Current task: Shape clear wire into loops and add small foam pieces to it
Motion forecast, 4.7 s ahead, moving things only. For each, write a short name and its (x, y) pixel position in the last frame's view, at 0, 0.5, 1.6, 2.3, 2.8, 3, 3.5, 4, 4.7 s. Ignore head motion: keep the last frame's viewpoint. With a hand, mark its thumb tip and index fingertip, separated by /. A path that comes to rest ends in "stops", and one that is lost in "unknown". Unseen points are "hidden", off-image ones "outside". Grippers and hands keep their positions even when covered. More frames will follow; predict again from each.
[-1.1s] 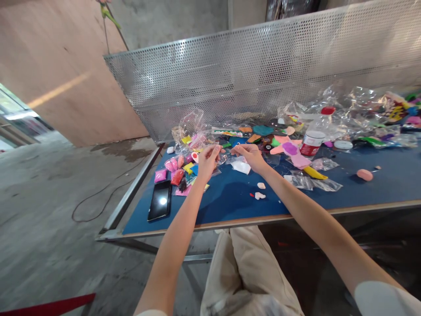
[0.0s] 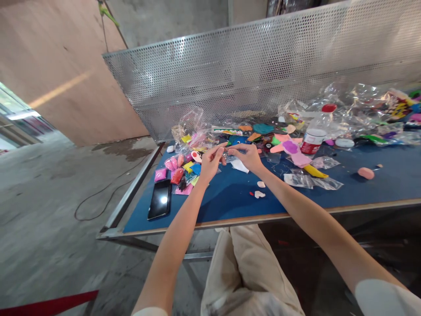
thin clear wire: (226, 148) (226, 150) (227, 152) (227, 151) (227, 151) (227, 149) (235, 145) (229, 143) (230, 146)
left hand: (224, 148)/(229, 146) (225, 147)/(228, 148) (226, 148)/(226, 155) (189, 170)/(188, 169) (169, 197)/(161, 183) (180, 183)/(178, 177) (236, 142)/(237, 140) (223, 142)/(225, 146) (222, 143)/(224, 147)
right hand: (227, 149)/(225, 152) (226, 151)/(226, 153) (227, 152)/(226, 156) (230, 150)/(229, 154) (229, 150)/(228, 153) (229, 149)/(228, 152) (232, 144)/(229, 149) (244, 137)/(239, 137) (248, 133)/(245, 144)

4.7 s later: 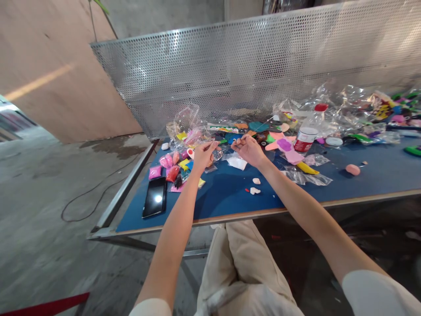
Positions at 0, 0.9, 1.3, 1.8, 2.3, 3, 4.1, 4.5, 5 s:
thin clear wire: (226, 143) (229, 147) (228, 142) (224, 140) (224, 142) (224, 144) (225, 140) (236, 135) (225, 127)
left hand: (218, 140)/(220, 145) (223, 149)/(223, 145) (225, 150)/(225, 144) (223, 151)/(222, 142) (223, 153)/(222, 156) (226, 154)/(225, 156) (215, 138)/(213, 141) (228, 147)/(230, 143) (225, 143)/(227, 141)
right hand: (244, 131)/(241, 141) (239, 153)/(239, 157) (235, 154)/(228, 145) (232, 153)/(224, 143) (232, 154)/(225, 154) (227, 149)/(226, 151) (233, 141)/(232, 142) (241, 132)/(239, 135) (229, 141)/(227, 145)

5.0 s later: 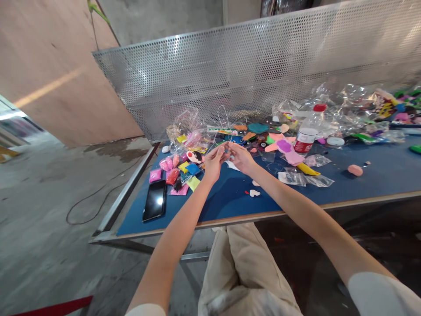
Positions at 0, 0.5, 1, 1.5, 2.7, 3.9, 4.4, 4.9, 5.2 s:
thin clear wire: (224, 130) (223, 139) (220, 143) (222, 145) (225, 145) (224, 145) (223, 145) (215, 148) (215, 149)
left hand: (224, 145)/(226, 143) (214, 142)/(216, 142) (216, 143)/(217, 148) (221, 149)/(220, 152) (224, 150)/(226, 151) (224, 149)/(225, 151) (222, 147)/(224, 151) (205, 141)/(209, 144) (202, 141)/(208, 143)
right hand: (228, 143)/(226, 147) (244, 131)/(232, 138) (230, 147)/(226, 139) (229, 147)/(227, 147) (231, 144)/(228, 145) (227, 149)/(226, 151) (228, 146)/(227, 147) (217, 155)/(219, 148) (213, 160)/(220, 146)

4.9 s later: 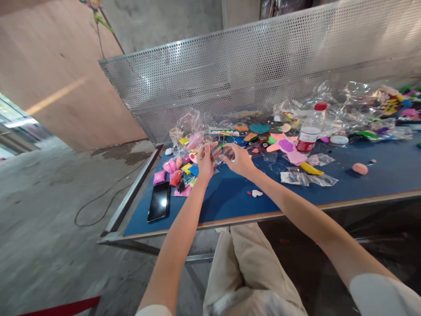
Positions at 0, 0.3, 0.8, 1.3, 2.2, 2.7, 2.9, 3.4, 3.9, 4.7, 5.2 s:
thin clear wire: (218, 149) (217, 150) (220, 146) (217, 140) (218, 146) (218, 148) (218, 148) (219, 149) (222, 146) stops
left hand: (207, 142)/(212, 145) (204, 143)/(211, 144) (207, 144)/(214, 141) (220, 145)/(220, 145) (215, 144)/(215, 144) (214, 144)/(213, 145) (213, 144)/(213, 146) (213, 144)/(213, 146) (225, 149)/(223, 149) (230, 151)/(228, 150) (230, 151)/(229, 153)
right hand: (220, 156)/(221, 149) (215, 161)/(223, 147) (225, 153)/(222, 144) (232, 147)/(225, 140) (223, 156)/(218, 143) (224, 154)/(217, 147) (223, 156)/(217, 148) (223, 153)/(218, 156) (229, 148)/(225, 149) (227, 149)/(224, 148) (226, 149)/(226, 151)

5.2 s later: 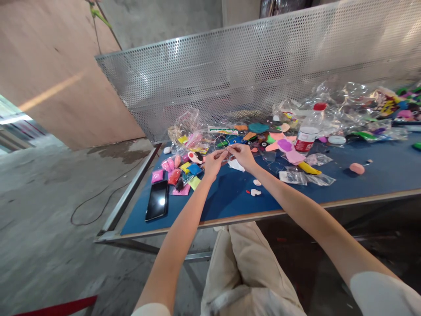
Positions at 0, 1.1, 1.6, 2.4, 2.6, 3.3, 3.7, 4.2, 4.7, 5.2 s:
thin clear wire: (222, 143) (221, 151) (220, 151) (222, 156) (223, 157) (223, 159) (223, 159) (222, 160) (224, 158) (225, 151)
left hand: (229, 150)/(228, 152) (223, 149)/(221, 149) (222, 147)/(217, 149) (224, 148)/(225, 158) (226, 151)/(224, 162) (231, 157)/(226, 162) (233, 158)/(225, 163) (225, 162)/(222, 164) (230, 161)/(231, 158) (231, 153)/(223, 146)
right hand: (225, 148)/(225, 150) (220, 156)/(222, 157) (220, 153)/(224, 156) (223, 153)/(226, 155) (222, 154)/(224, 157) (223, 155)/(225, 156) (222, 155)/(224, 158) (224, 157)/(224, 161) (226, 155)/(225, 158) (227, 153)/(227, 157)

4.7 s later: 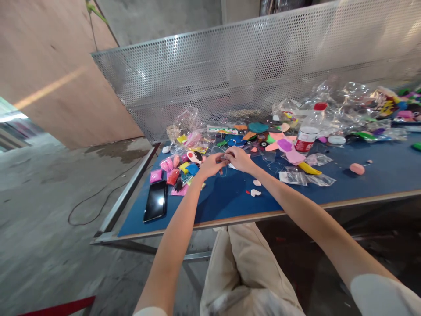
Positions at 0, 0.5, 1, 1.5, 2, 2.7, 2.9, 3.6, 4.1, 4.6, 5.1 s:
thin clear wire: (223, 158) (224, 151) (224, 151) (224, 151) (224, 145) stops
left hand: (229, 162)/(230, 159) (230, 153)/(222, 146) (228, 152)/(224, 155) (230, 155)/(224, 156) (222, 147)/(220, 162) (226, 149)/(225, 153) (222, 148)/(218, 155) (225, 151)/(226, 148) (211, 145)/(215, 150) (229, 155)/(225, 155) (231, 158)/(225, 153)
right hand: (225, 155)/(224, 159) (226, 153)/(226, 157) (224, 153)/(226, 156) (224, 154)/(226, 158) (229, 146)/(230, 151) (224, 153)/(228, 154) (226, 149)/(227, 151) (226, 150)/(228, 152) (227, 147)/(228, 150) (224, 151)/(228, 154) (223, 151)/(227, 154)

